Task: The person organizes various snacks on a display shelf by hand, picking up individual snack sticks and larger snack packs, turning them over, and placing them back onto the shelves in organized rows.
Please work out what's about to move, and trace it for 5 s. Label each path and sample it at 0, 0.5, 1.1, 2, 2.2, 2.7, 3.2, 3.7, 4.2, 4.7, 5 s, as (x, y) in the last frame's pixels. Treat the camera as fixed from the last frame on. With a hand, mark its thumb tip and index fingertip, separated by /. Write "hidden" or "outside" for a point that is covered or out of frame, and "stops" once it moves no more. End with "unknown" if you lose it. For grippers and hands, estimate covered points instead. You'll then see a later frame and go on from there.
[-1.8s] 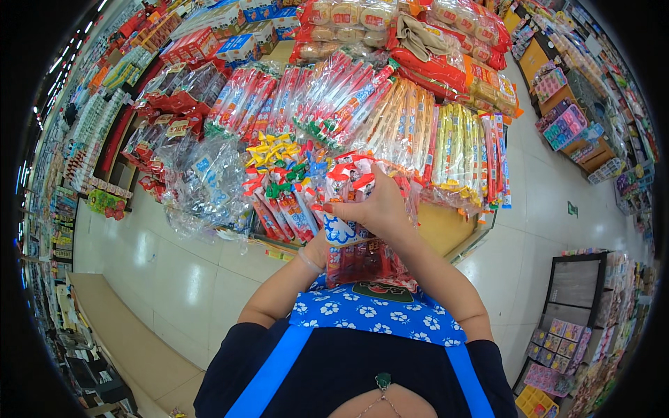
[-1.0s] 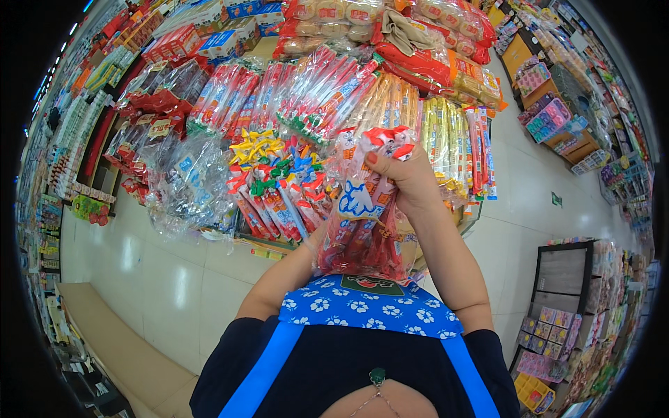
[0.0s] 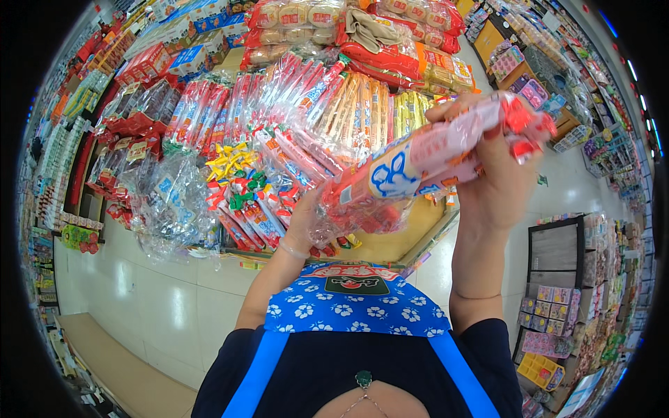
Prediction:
clear plastic bag with blue logo: (334, 188) (312, 218) (247, 238) (274, 228) (279, 227) (323, 206) (344, 213) (355, 207) (279, 122) (186, 116) (193, 110)
bunch of pink snack sticks: (429, 157) (480, 133) (369, 208) (368, 200) stops
bunch of pink snack sticks: (308, 167) (314, 203) (249, 223) (273, 213) (278, 216) (316, 196) (350, 197) (373, 201) (511, 182) (449, 196) (409, 209)
left hand: (326, 185)/(351, 176) (302, 205)/(326, 201) (228, 231)/(244, 213) (261, 218)/(274, 202) (267, 219)/(280, 202) (309, 204)/(314, 192) (327, 200)/(344, 191) (344, 182)/(358, 173) (189, 123)/(200, 117) (174, 119)/(155, 121) (394, 225)/(395, 192)
right hand: (481, 115)/(481, 88) (585, 97)/(571, 73) (361, 205)/(362, 197) (358, 218)/(361, 211) (375, 224)/(376, 214) (385, 189)/(381, 177) (337, 194)/(348, 166) (363, 205)/(368, 178) (568, 196)/(563, 172) (449, 190)/(460, 174) (397, 215)/(401, 197)

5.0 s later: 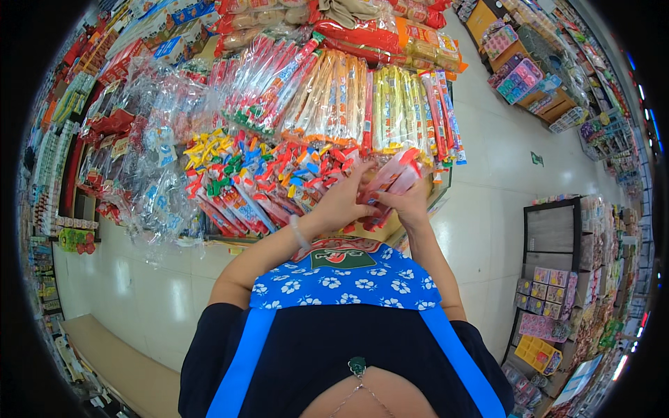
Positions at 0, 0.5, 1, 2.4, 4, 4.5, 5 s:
bunch of pink snack sticks: (389, 188) (360, 211) (445, 317) (360, 187) stops
left hand: (373, 205)/(374, 170) (359, 221)/(361, 212) (439, 308)/(468, 273) (348, 179)/(342, 167) (342, 273)/(341, 265) (364, 275)/(360, 265) (450, 271)/(448, 261)
right hand: (376, 195)/(380, 176) (359, 214)/(357, 202) (478, 353)/(476, 349) (373, 191)/(377, 175) (372, 249)/(371, 247) (411, 242)/(409, 242) (570, 208)/(575, 200)

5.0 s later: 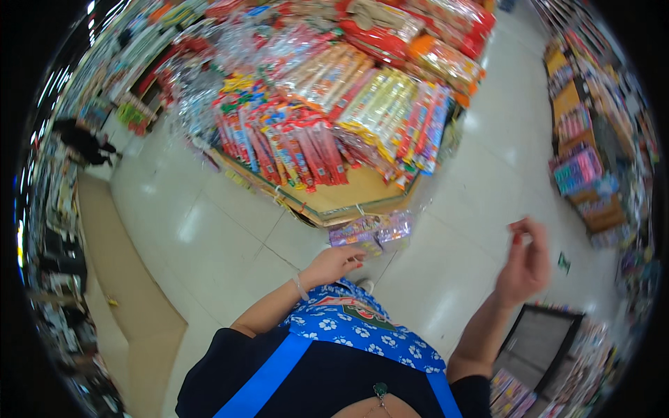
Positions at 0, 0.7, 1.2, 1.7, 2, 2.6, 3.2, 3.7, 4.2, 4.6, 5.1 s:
peach snack stick with red ends: (415, 123) (415, 123) (415, 123) (413, 116) (402, 127) (410, 154) (380, 142) (394, 135) (370, 141) (373, 136) (366, 139)
yellow snack stick: hidden hidden (431, 109) (431, 109) (431, 109) (431, 109) (422, 126) (407, 133) (387, 140) (389, 130) (381, 127)
pink snack stick: hidden (436, 115) (436, 115) (436, 115) (436, 115) (436, 115) (436, 115) (436, 115) (426, 126) (404, 121) (389, 126)
left hand: (359, 267)/(364, 257) (383, 228)/(389, 219) (398, 153)/(395, 148) (400, 139)/(394, 132) (374, 122)/(373, 116) (408, 155)/(407, 138) (391, 155)/(387, 153) (403, 154)/(400, 148) (385, 151)/(387, 148) (390, 141)/(389, 134) (391, 144)/(384, 133)
right hand: (513, 238)/(522, 224) (607, 239)/(627, 234) (467, 124)/(465, 117) (439, 121)/(438, 110) (424, 129)/(416, 115) (422, 165)/(412, 152) (419, 128)/(427, 127) (402, 135)/(406, 139) (429, 139)/(422, 135) (419, 155)/(418, 147) (413, 160)/(412, 159)

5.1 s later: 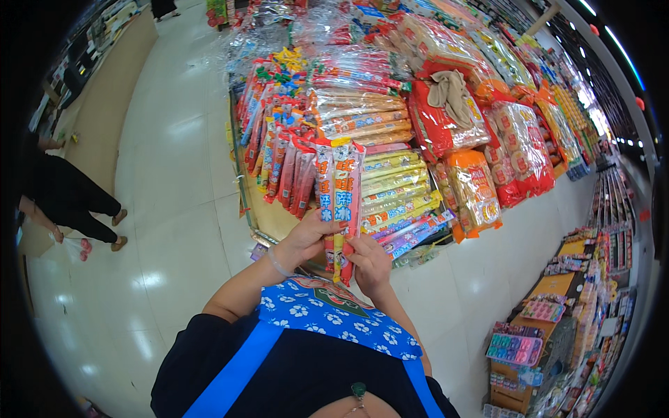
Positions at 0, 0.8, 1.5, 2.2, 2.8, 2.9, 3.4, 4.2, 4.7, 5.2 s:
peach snack stick with red ends: (325, 204) (287, 188) (296, 185) (296, 185) hidden hidden hidden hidden hidden hidden
yellow snack stick: (342, 207) (295, 189) (286, 183) (276, 176) stops
pink snack stick: (354, 209) (300, 184) (304, 191) (304, 191) hidden hidden hidden hidden hidden hidden
purple snack stick: (408, 236) (408, 236) (408, 236) (405, 235) (401, 226) (398, 223) (390, 208) (387, 214) (363, 208) (334, 196)
blue snack stick: (416, 239) (416, 239) (416, 239) (406, 243) (411, 239) (416, 242) (424, 219) (427, 227) (419, 228) (372, 215)
left hand: (344, 225)/(348, 209) (284, 205)/(291, 190) (282, 187)/(269, 160) (383, 244)/(389, 233) (396, 239)/(397, 227) (394, 242)/(396, 228) (379, 231)/(384, 237) (374, 234)/(379, 238) (359, 213)/(374, 215) (361, 214)/(361, 202)
right hand: (353, 254)/(351, 253) (294, 198)/(298, 192) (367, 251)/(366, 243) (389, 250)/(390, 253) (389, 254)/(393, 248) (396, 258)/(400, 247) (387, 230)/(391, 226) (388, 239)/(390, 234) (387, 243)/(385, 236) (364, 248)/(372, 225)

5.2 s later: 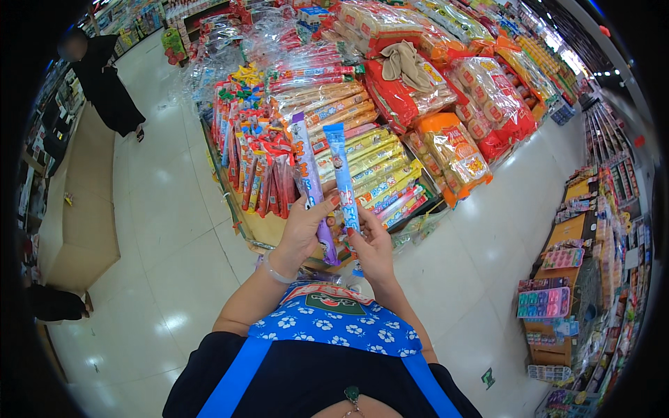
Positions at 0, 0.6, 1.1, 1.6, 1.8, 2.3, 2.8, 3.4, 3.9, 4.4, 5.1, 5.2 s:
purple snack stick: (311, 188) (311, 195) (281, 170) (307, 199) (307, 196) (323, 210) (332, 199) (278, 192) (274, 186) (268, 193) stops
blue snack stick: (346, 193) (342, 209) (362, 201) (317, 204) (316, 201) (333, 213) (342, 203) (280, 201) (277, 198) stops
red snack stick with green end: (406, 210) (406, 210) (406, 210) (406, 210) (395, 220) (381, 213) (347, 203) (289, 199) (290, 187) stops
left hand: (335, 196)/(334, 185) (332, 200)/(332, 186) (305, 200)/(298, 179) (319, 219)/(323, 211) (320, 214)/(324, 201) (338, 223)/(344, 213) (341, 236)/(346, 220) (283, 220)/(270, 189) (289, 209)/(265, 191) (274, 210)/(258, 192) (308, 234)/(309, 219) (320, 234)/(322, 221)
right hand: (349, 229)/(352, 206) (341, 238)/(343, 210) (383, 238)/(387, 222) (395, 211)/(393, 211) (393, 205)/(396, 213) (390, 215)/(385, 202) (358, 215)/(356, 197) (282, 200)/(285, 192) (300, 208)/(298, 193) (416, 223)/(415, 218) (396, 198)/(401, 204) (390, 201)/(393, 210)

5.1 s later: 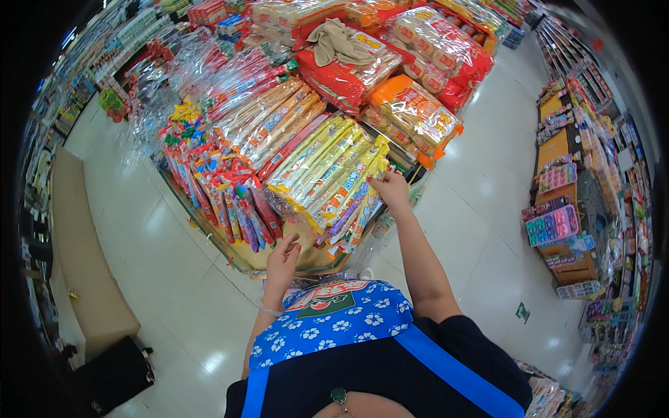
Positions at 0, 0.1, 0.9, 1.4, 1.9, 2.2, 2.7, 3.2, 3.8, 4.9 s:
yellow snack stick: (353, 186) (350, 187) (286, 235) (281, 251) (286, 241) (282, 240) (297, 240) (265, 213) (259, 219) (264, 213)
pair of yellow snack sticks: hidden hidden (358, 197) (375, 192) (322, 224) (306, 230) (313, 233) (272, 207) (272, 218) (271, 209)
purple snack stick: (350, 208) (350, 208) (350, 208) (350, 208) (350, 208) (350, 208) (350, 208) (350, 208) (350, 208) (294, 225)
left hand: (298, 247)/(294, 232) (308, 245)/(306, 230) (283, 232)/(293, 222) (282, 247)/(287, 228) (298, 232)/(302, 221) (293, 233)/(297, 219) (299, 248)/(298, 225) (269, 224)/(260, 213) (264, 211)/(263, 207) (299, 228)/(305, 221)
right hand: (371, 180)/(379, 184) (366, 187)/(372, 195) (368, 185)/(362, 183) (374, 201)/(369, 194) (323, 239)/(318, 220) (302, 245)/(299, 228) (307, 251)/(302, 230) (286, 234)/(286, 214) (309, 249)/(302, 240) (347, 227)/(341, 221)

